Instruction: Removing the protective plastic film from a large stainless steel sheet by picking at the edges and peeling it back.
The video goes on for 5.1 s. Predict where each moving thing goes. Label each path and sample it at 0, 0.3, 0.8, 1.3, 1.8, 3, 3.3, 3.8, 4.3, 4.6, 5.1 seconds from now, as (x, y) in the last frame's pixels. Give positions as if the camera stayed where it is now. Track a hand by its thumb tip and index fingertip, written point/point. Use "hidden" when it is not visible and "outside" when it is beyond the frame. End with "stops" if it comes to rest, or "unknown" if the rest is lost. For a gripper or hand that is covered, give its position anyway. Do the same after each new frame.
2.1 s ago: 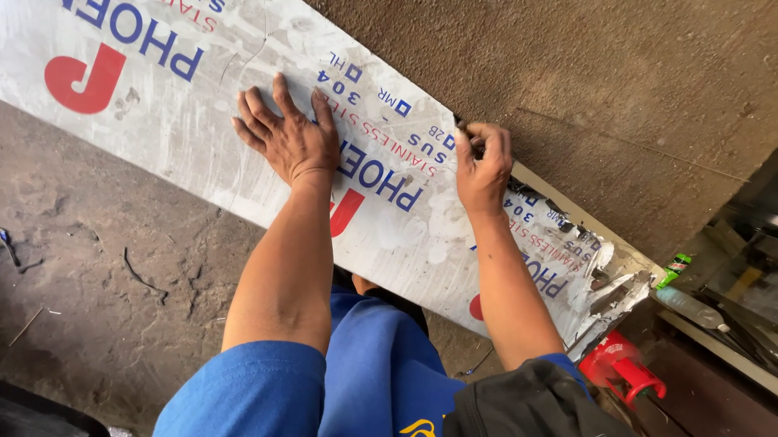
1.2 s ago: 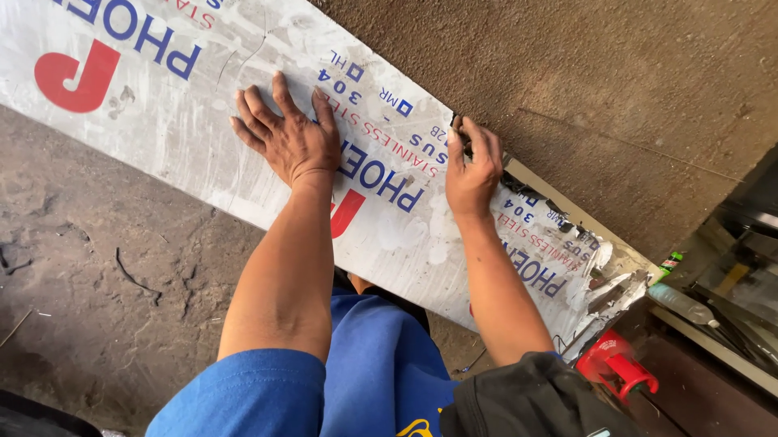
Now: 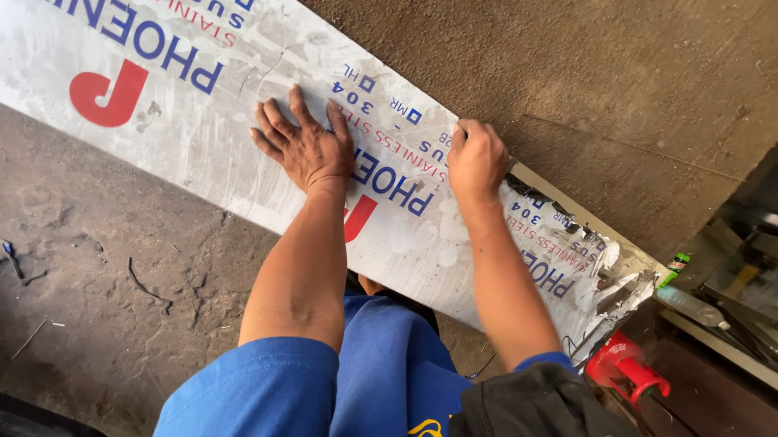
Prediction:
right hand: (459, 131)/(459, 127) (459, 126)/(461, 131) (462, 132)/(466, 123) (457, 120)/(458, 118) (441, 130)/(456, 116) (446, 121)/(452, 123) (448, 124)/(449, 120) (448, 114)/(448, 105) (445, 114)/(449, 111) (441, 121)/(446, 121) (441, 110)/(440, 104)

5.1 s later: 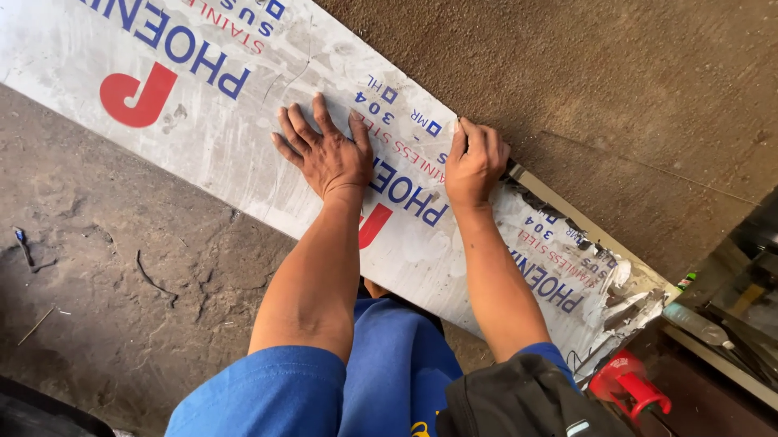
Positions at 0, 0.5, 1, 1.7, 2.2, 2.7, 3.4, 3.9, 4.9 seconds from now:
right hand: (462, 126)/(461, 120) (460, 126)/(462, 123) (451, 123)/(454, 118) (449, 125)/(461, 125) (453, 130)/(455, 126) (447, 114)/(452, 110) (443, 116)/(444, 112) (434, 113)/(442, 112) (437, 111)/(440, 108)

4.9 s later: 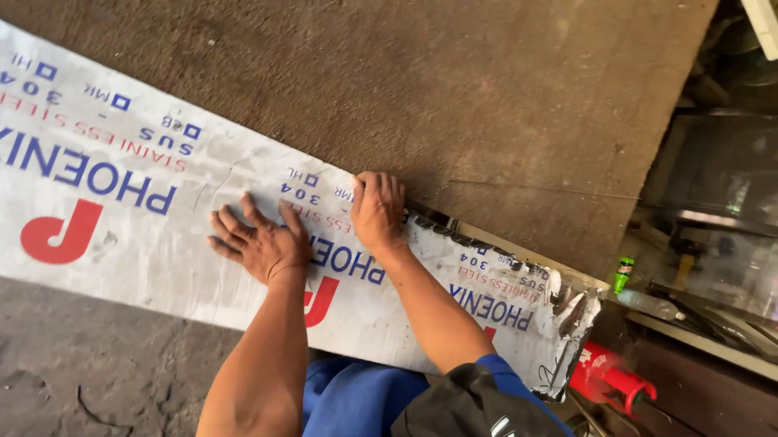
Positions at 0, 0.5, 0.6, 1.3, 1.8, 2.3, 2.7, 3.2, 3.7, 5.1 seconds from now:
right hand: (357, 183)/(359, 179) (346, 188)/(352, 178) (350, 182)/(350, 176) (353, 178)/(355, 175) (350, 188)/(357, 176) (350, 177)/(357, 177) (352, 190)/(353, 185) (345, 179)/(347, 177) (333, 178)/(336, 173) (329, 177)/(333, 168)

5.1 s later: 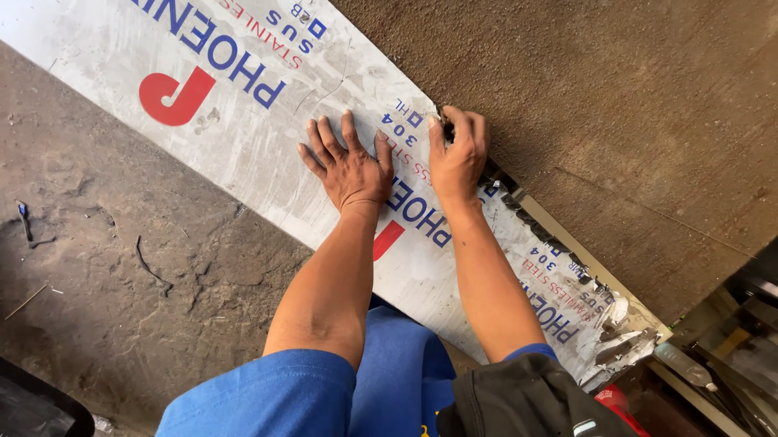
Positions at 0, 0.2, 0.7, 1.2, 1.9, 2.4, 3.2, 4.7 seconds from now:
white printed protective plastic film: (357, 180) (358, 181) (362, 180) (365, 182) (361, 182) (353, 183) (320, 143) (299, 115)
left hand: (383, 136)/(346, 114) (382, 138)/(346, 116) (385, 138)/(350, 119) (382, 141)/(349, 122) (385, 141)/(349, 119) (385, 139)/(346, 113) outside outside
right hand: (435, 123)/(444, 114) (435, 117)/(437, 110) (435, 124)/(439, 116) (435, 117)/(438, 113) (425, 112)/(429, 107) (402, 136)/(406, 133) (445, 118)/(467, 112) (438, 114)/(462, 106)

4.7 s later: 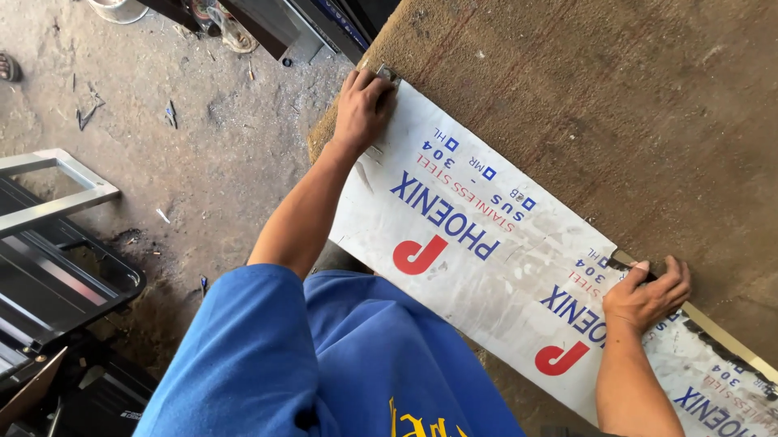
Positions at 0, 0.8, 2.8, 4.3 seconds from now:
left hand: (394, 90)/(391, 86) (396, 83)/(388, 79) (408, 91)/(410, 85) (402, 86)/(402, 74)

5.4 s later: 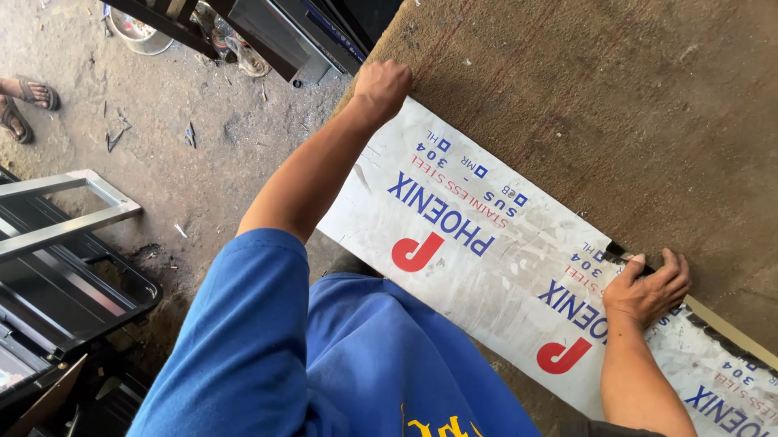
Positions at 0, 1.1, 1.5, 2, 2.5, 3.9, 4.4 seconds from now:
white printed protective plastic film: (537, 272) (540, 273) (540, 273) (535, 269) (520, 274) (342, 270) (342, 270)
left hand: (393, 79)/(393, 98) (404, 94)/(399, 91) (399, 108)/(392, 90) (400, 95)/(397, 89) (354, 180)/(355, 162) (220, 364)/(224, 363) outside
right hand: (642, 259)/(664, 252) (643, 261)/(666, 255) (643, 260)/(666, 254) (640, 262)/(665, 254) (636, 263)/(661, 258) (132, 414)/(142, 424) unknown

